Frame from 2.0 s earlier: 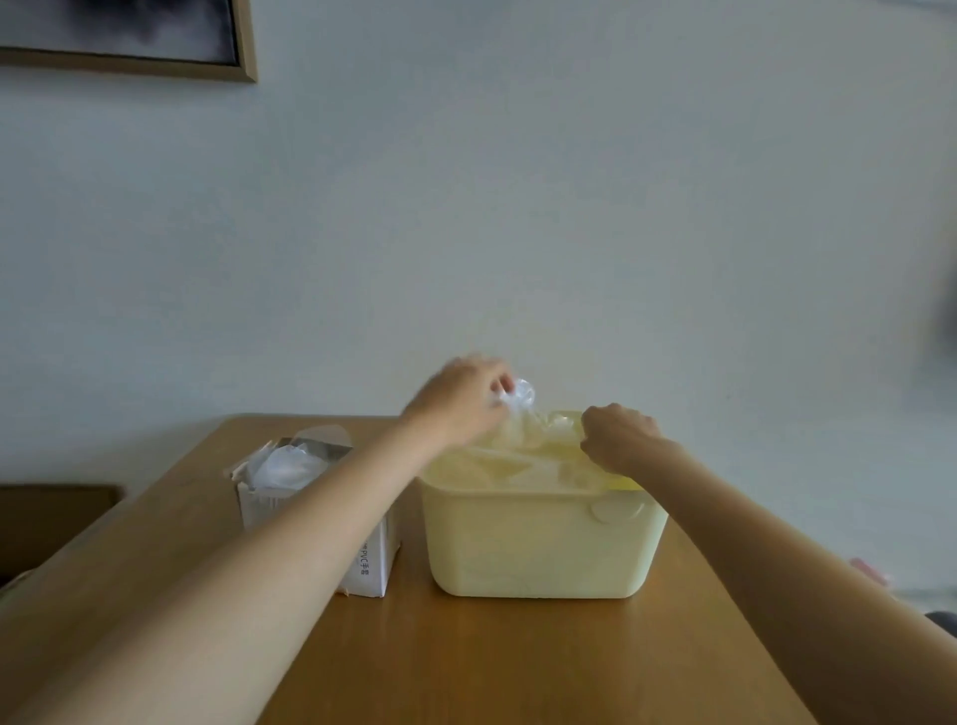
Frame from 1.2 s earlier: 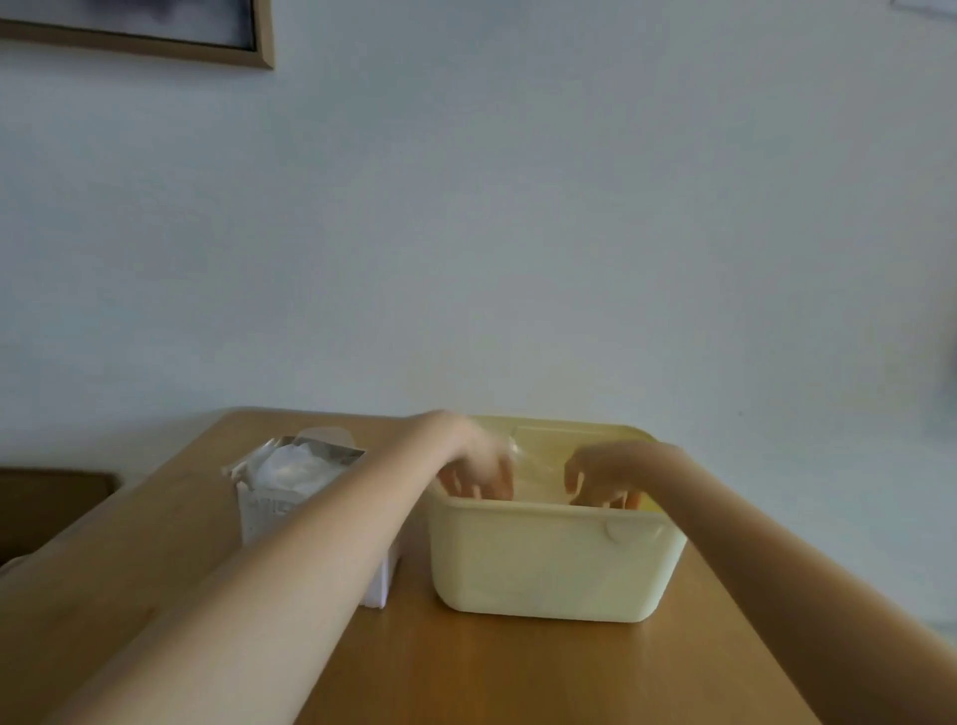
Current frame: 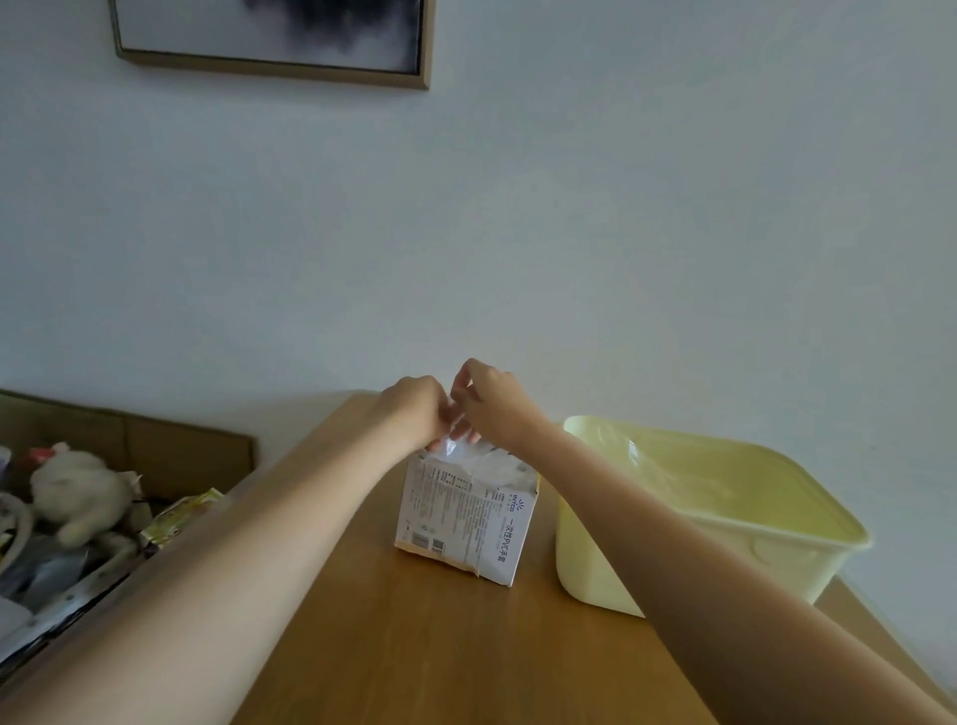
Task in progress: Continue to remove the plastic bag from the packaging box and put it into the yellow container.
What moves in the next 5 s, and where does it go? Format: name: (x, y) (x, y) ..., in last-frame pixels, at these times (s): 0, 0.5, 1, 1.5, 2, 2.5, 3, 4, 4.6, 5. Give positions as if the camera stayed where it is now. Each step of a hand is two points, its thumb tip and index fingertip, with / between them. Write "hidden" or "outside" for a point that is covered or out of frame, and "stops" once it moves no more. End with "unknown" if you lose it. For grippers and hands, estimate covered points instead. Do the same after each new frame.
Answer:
clear plastic bag: (452, 437) (475, 399) (489, 396) (566, 384) (562, 356) (539, 349) (615, 403) (664, 460) (658, 484) hidden
left hand: (440, 424)/(443, 432) (450, 438)/(440, 448) (440, 443)/(434, 452) (452, 350)/(457, 341) (565, 335)/(572, 346) (492, 344)/(478, 343) (649, 357)/(618, 375) (694, 415)/(683, 389) (630, 520)/(611, 508) (621, 425)/(631, 435)
right hand: (464, 383)/(457, 396) (526, 347)/(515, 352) (546, 338)/(551, 332) (618, 295)/(626, 290) (619, 280)/(636, 281) (578, 354)/(577, 363) (591, 373)/(586, 371) (757, 450)/(743, 433) (674, 509)/(651, 467) (648, 492)/(628, 469)

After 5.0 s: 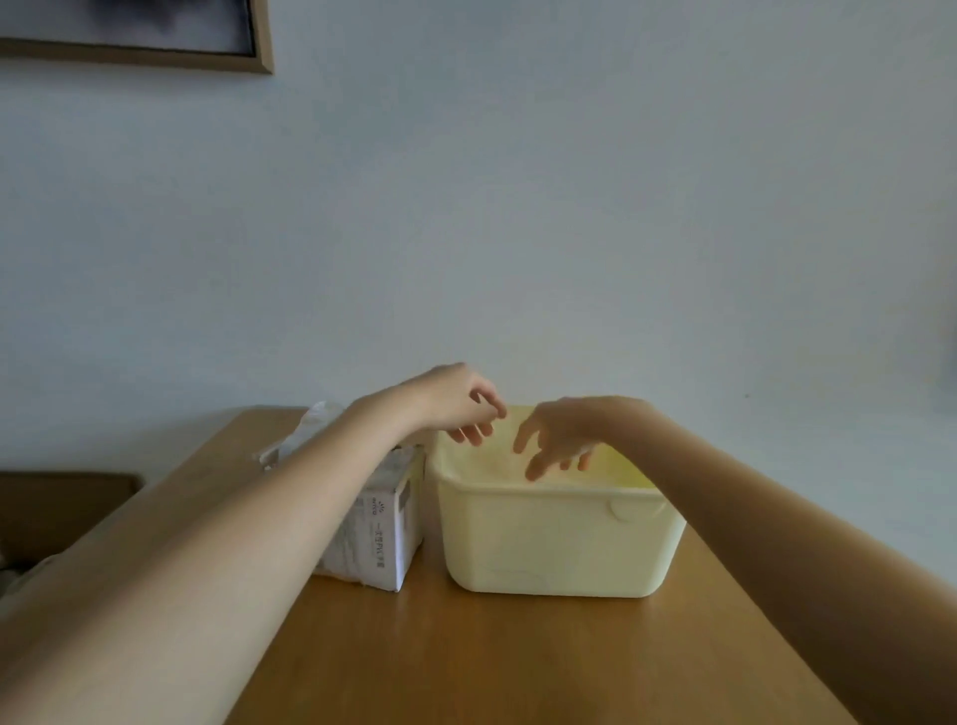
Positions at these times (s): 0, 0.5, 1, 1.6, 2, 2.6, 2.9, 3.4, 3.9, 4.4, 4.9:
clear plastic bag: (311, 425) (325, 435) (317, 434) (305, 429) (303, 391) (395, 322) (453, 375) (445, 386) (459, 410) (455, 386) (497, 392)
white cardboard packaging box: (366, 520) (366, 520) (366, 520) (330, 524) (336, 525) (341, 516) stops
left hand: (491, 408)/(504, 417) (309, 417)/(326, 404) (312, 430)/(315, 414) (308, 396)/(305, 393) (289, 284)/(277, 282) (288, 250)/(298, 251) (442, 326)/(427, 307) (413, 359)/(416, 349) (466, 358)/(464, 347) (362, 323)/(349, 329) (440, 360)/(424, 361)
right hand: (525, 470)/(511, 450) (359, 437)/(351, 433) (323, 408)/(326, 414) (325, 483)/(306, 487) (281, 497)/(303, 494) (392, 331)/(380, 349) (423, 352)/(424, 382) (512, 334)/(490, 346) (451, 317)/(439, 328) (536, 344)/(525, 355) (569, 349)/(557, 359)

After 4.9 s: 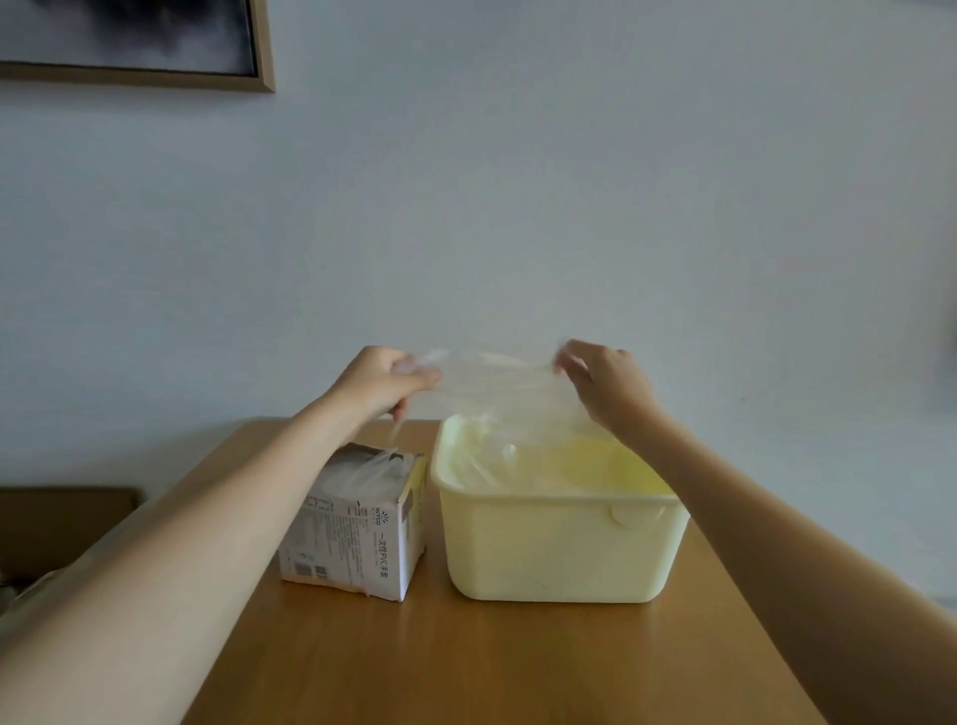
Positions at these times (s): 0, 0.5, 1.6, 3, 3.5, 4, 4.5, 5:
clear plastic bag: (496, 401) (551, 452) (495, 469) hidden hidden hidden hidden hidden
clear plastic bag: hidden hidden hidden (344, 466) (334, 444) (360, 462) (386, 434) (416, 395)
white cardboard packaging box: (354, 526) (354, 526) (354, 526) (354, 526) (354, 526) (354, 526) (337, 532) (335, 532)
left hand: (440, 371)/(423, 372) (508, 484)/(532, 458) (430, 425)/(440, 422) (352, 437)/(353, 425) (342, 408)/(351, 411) (355, 445)/(362, 438) (359, 470)/(353, 478) (346, 466)/(360, 461)
right hand: (566, 357)/(555, 368) (614, 431)/(607, 449) (491, 425)/(483, 430) (352, 449)/(364, 450) (309, 453)/(320, 456) (352, 429)/(361, 457) (408, 353)/(392, 384) (452, 315)/(456, 332)

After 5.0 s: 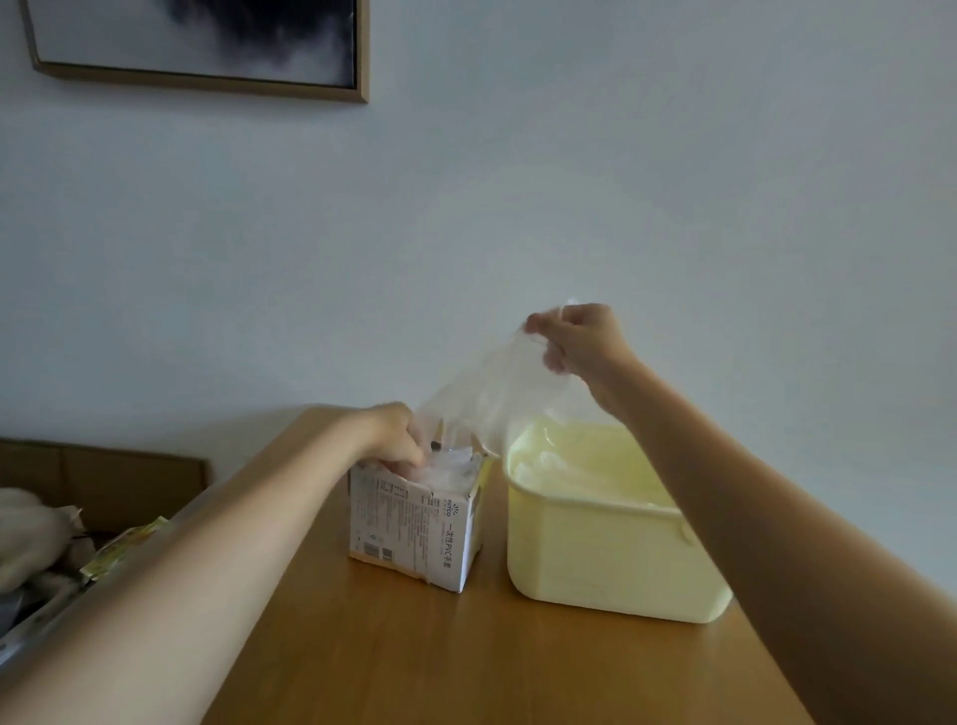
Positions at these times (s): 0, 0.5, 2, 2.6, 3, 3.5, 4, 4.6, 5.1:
clear plastic bag: (493, 396) (556, 430) (610, 464) (568, 482) hidden hidden hidden hidden hidden
clear plastic bag: hidden hidden hidden hidden (438, 472) (436, 435) (445, 430) (489, 348) (566, 444)
left hand: (420, 457)/(430, 454) (580, 405)/(561, 413) (563, 512)/(570, 504) (537, 414)/(564, 430) (422, 454)/(447, 448) (434, 444)/(435, 450) (427, 466)/(422, 469) (439, 387)/(440, 384) (565, 374)/(562, 385)
right hand: (533, 322)/(535, 339) (542, 375)/(540, 385) (676, 431)/(682, 437) (612, 500)/(606, 461) (443, 466)/(475, 457) (448, 381)/(453, 406) (449, 377)/(447, 394) (556, 279)/(550, 299) (525, 318)/(571, 348)

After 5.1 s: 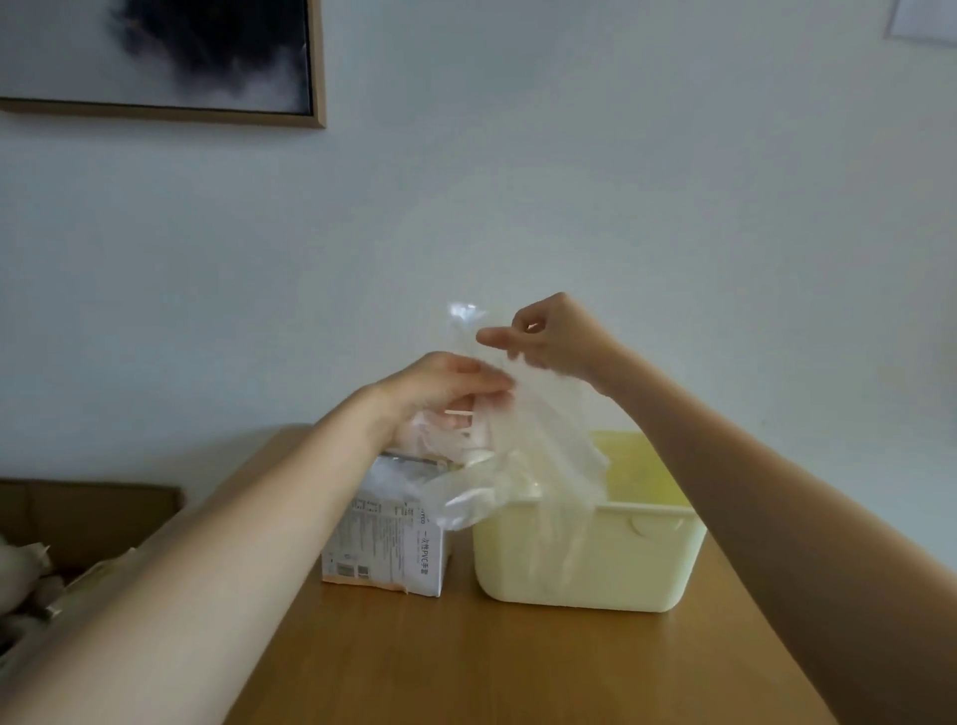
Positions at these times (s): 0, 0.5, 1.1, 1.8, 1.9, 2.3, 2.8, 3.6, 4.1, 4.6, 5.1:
clear plastic bag: (516, 448) (516, 428) (506, 396) (575, 468) (581, 471) (559, 472) (544, 483) hidden hidden hidden hidden
clear plastic bag: hidden hidden hidden hidden hidden hidden hidden (392, 467) (389, 450) (406, 447) (438, 381)
left hand: (514, 382)/(513, 392) (466, 373)/(478, 381) (457, 347)/(455, 361) (586, 468)/(575, 424) (554, 500)/(555, 455) (523, 513)/(529, 479) (522, 444)/(537, 446) (398, 469)/(396, 466) (400, 456)/(378, 468) (384, 478)/(383, 472) (374, 492)/(382, 488)
right hand: (473, 331)/(518, 357) (497, 362)/(525, 384) (542, 337)/(538, 365) (617, 419)/(622, 435) (636, 443)/(633, 458) (581, 434)/(580, 421) (572, 468)/(574, 463) (388, 434)/(395, 443) (404, 409)/(406, 416) (374, 443)/(399, 430) (482, 314)/(480, 314)

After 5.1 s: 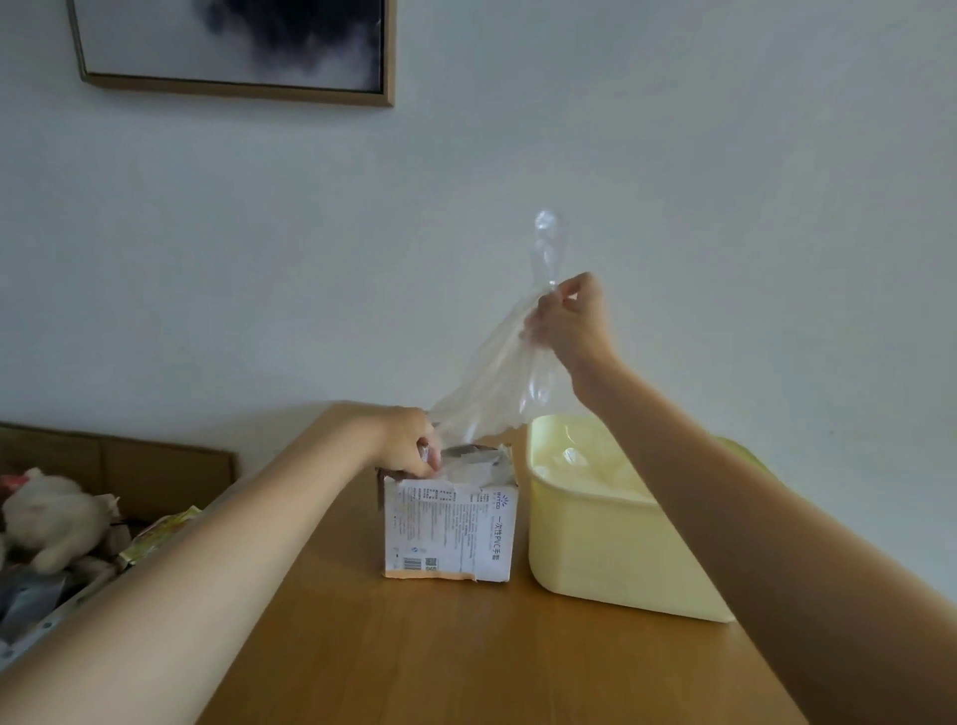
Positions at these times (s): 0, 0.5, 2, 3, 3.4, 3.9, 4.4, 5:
clear plastic bag: (505, 366) (548, 393) (604, 469) hidden hidden hidden hidden hidden
clear plastic bag: hidden hidden (421, 454) (438, 458) (471, 448) (516, 371) (586, 401) (602, 456)
left hand: (434, 473)/(440, 469) (558, 344)/(554, 359) (577, 498)/(555, 497) (421, 431)/(446, 432) (459, 466)/(449, 463) (443, 428)/(450, 416) (571, 330)/(578, 348) (537, 342)/(524, 350)
right hand: (554, 300)/(555, 300) (550, 337)/(570, 323) (621, 473)/(627, 445) (420, 435)/(444, 453) (458, 408)/(462, 424) (563, 285)/(573, 293) (595, 306)/(609, 321) (686, 416)/(688, 419)

